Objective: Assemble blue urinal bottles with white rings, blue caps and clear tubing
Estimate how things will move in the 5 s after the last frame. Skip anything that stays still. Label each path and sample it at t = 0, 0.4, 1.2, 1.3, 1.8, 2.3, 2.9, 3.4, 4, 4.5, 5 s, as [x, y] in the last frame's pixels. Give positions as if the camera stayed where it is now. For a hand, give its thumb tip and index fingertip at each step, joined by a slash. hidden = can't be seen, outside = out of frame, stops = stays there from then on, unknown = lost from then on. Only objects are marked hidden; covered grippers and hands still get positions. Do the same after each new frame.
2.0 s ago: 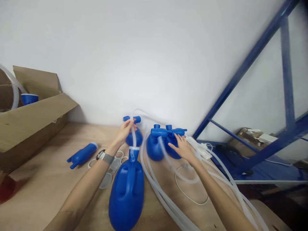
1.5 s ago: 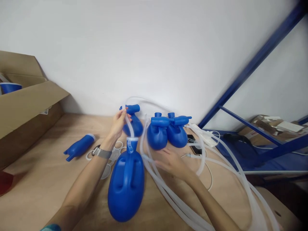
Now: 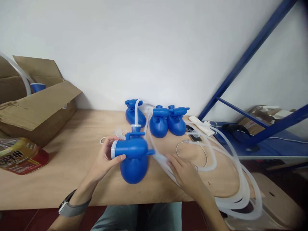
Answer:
blue funnel cap with handle: [131, 148] [136, 156] [151, 172] [151, 172] [161, 169] [155, 167] [148, 169] [143, 167] [134, 166] [135, 170] [142, 172]
clear corrugated tube: [208, 169] [218, 169] [216, 167] [217, 167] [217, 167] [216, 158] [210, 155] [207, 160] [200, 164] [203, 165] [205, 168]
left hand: [125, 154]/[118, 141] [130, 165]/[123, 148] [135, 186]/[135, 179] [132, 185]/[132, 177] [148, 173]/[148, 164] [160, 166]/[149, 156] [144, 179]/[139, 159] [140, 173]/[133, 159] [132, 166]/[125, 157] [133, 169]/[126, 162] [138, 172]/[133, 162]
right hand: [169, 161]/[161, 154] [170, 166]/[164, 157] [174, 157]/[177, 175] [171, 156]/[178, 177] [177, 155]/[182, 178] [179, 157]/[176, 174] [175, 154]/[175, 171] [175, 157]/[172, 152] [204, 163]/[195, 156] [203, 164]/[199, 159] [171, 167]/[164, 168]

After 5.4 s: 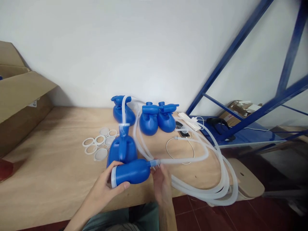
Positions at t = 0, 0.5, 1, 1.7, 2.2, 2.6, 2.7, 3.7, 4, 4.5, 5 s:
blue urinal bottle: [122, 151] [122, 151] [122, 151] [122, 151] [122, 151] [122, 151] [122, 151] [117, 148] [102, 144] [129, 144] [83, 133]
blue funnel cap with handle: [132, 173] [128, 176] [129, 174] [130, 176] [131, 177] [128, 177] [113, 172] [78, 180] [63, 146] [125, 128] [27, 128]
clear corrugated tube: [192, 160] [189, 164] [190, 162] [189, 163] [190, 162] [185, 163] [179, 159] [156, 150] [160, 139] [188, 148] [173, 133]
left hand: [128, 180]/[123, 167] [124, 183]/[119, 169] [125, 183]/[121, 167] [127, 186]/[122, 169] [128, 188]/[123, 172] [123, 187]/[118, 167] [108, 176]/[103, 161] [99, 178]/[101, 167] [88, 149]/[80, 141] [126, 135]/[118, 131] [54, 132]/[34, 130]
right hand: [159, 162]/[155, 162] [152, 168]/[149, 168] [154, 167]/[148, 165] [155, 169]/[151, 164] [154, 169]/[150, 165] [153, 170]/[151, 163] [146, 169]/[145, 157] [100, 187]/[100, 172] [88, 170]/[87, 149] [209, 136]/[201, 137] [187, 114]/[187, 107]

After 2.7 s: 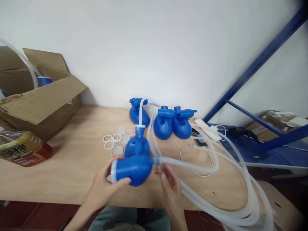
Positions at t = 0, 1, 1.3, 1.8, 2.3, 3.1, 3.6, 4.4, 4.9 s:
blue urinal bottle: [137, 148] [136, 148] [124, 142] [145, 145] [108, 129] [88, 123] stops
blue funnel cap with handle: [133, 169] [103, 170] [95, 139] [144, 130] [73, 121] [73, 108] stops
clear corrugated tube: [200, 169] [177, 155] [183, 145] [206, 159] [191, 140] [152, 131] [130, 125] stops
left hand: [126, 172]/[121, 157] [118, 172]/[119, 162] [112, 144]/[105, 136] [143, 136]/[135, 132] [88, 126]/[74, 122] [82, 117]/[81, 116] [107, 147]/[112, 141] [77, 160]/[81, 159] [79, 160]/[80, 159]
right hand: [161, 173]/[160, 161] [117, 181]/[119, 167] [110, 163]/[111, 144] [234, 149]/[224, 149] [210, 122]/[210, 114] unknown

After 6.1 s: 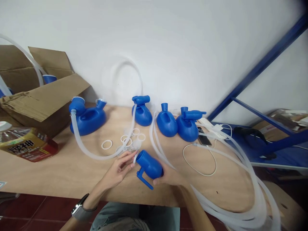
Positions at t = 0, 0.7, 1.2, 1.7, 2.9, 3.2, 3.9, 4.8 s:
blue funnel cap with handle: [150, 166] [151, 174] [154, 175] [155, 180] [155, 151] [155, 151] [146, 146] [145, 143]
white plastic ring: [136, 157] [140, 165] [141, 168] [141, 176] [146, 142] [146, 142] [137, 143] [135, 142]
white plastic ring: [107, 144] [107, 144] [107, 144] [107, 144] [109, 142] [127, 140] [129, 138] [124, 132]
left hand: [135, 162]/[139, 151] [139, 170]/[143, 158] [140, 178]/[145, 158] [135, 183]/[146, 169] [110, 142]/[113, 140] [127, 140]/[126, 137] [132, 139]/[132, 142] [126, 135]/[128, 132]
right hand: [151, 186]/[144, 160] [157, 187]/[147, 164] [159, 169]/[151, 170] [164, 168]/[151, 181] [152, 158]/[157, 145] [152, 158]/[158, 145] [148, 151]/[149, 140] [142, 114]/[146, 107]

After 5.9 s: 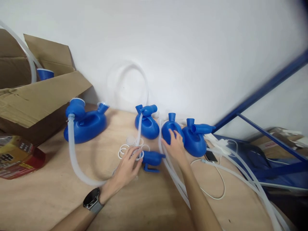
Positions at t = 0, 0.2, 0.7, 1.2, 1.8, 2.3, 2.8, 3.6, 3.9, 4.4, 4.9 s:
blue urinal bottle: [172, 132] [172, 134] [192, 189] [168, 212] [166, 205] [166, 205] [167, 205] [171, 205] [168, 202] [164, 196] [162, 187]
white plastic ring: [138, 155] [136, 153] [141, 159] [144, 197] [145, 202] [147, 200] [144, 198] hidden hidden [139, 178] [137, 170]
white plastic ring: hidden hidden hidden [124, 154] [124, 154] [124, 154] [124, 154] [124, 154] [124, 154] [123, 152] [117, 152]
left hand: [140, 159]/[144, 151] [138, 156]/[142, 147] [141, 163]/[145, 152] [142, 206]/[149, 181] [140, 217]/[156, 189] [144, 216]/[158, 181] outside/[161, 199] outside [159, 185]/[163, 179] [125, 155]/[129, 148] [120, 152]/[123, 145]
right hand: [162, 138]/[168, 129] [175, 130]/[181, 126] [207, 183]/[204, 171] [184, 208]/[172, 191] [179, 207]/[168, 189] [180, 207]/[168, 189] [180, 207]/[168, 189] [180, 209]/[168, 192] [177, 199]/[168, 183] [173, 189]/[164, 176] [168, 178]/[161, 167]

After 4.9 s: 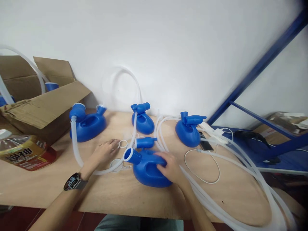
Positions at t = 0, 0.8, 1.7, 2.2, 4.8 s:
clear corrugated tube: hidden hidden [186, 169] [148, 230] [148, 180]
left hand: [117, 145]/[120, 140] [113, 155]/[123, 146] [119, 137]/[122, 131] [113, 125]/[119, 123] [131, 164]/[127, 159]
right hand: [160, 164]/[152, 155] [159, 162]/[157, 150] [188, 169]/[182, 158] [151, 229]/[155, 230] [160, 165]/[155, 154]

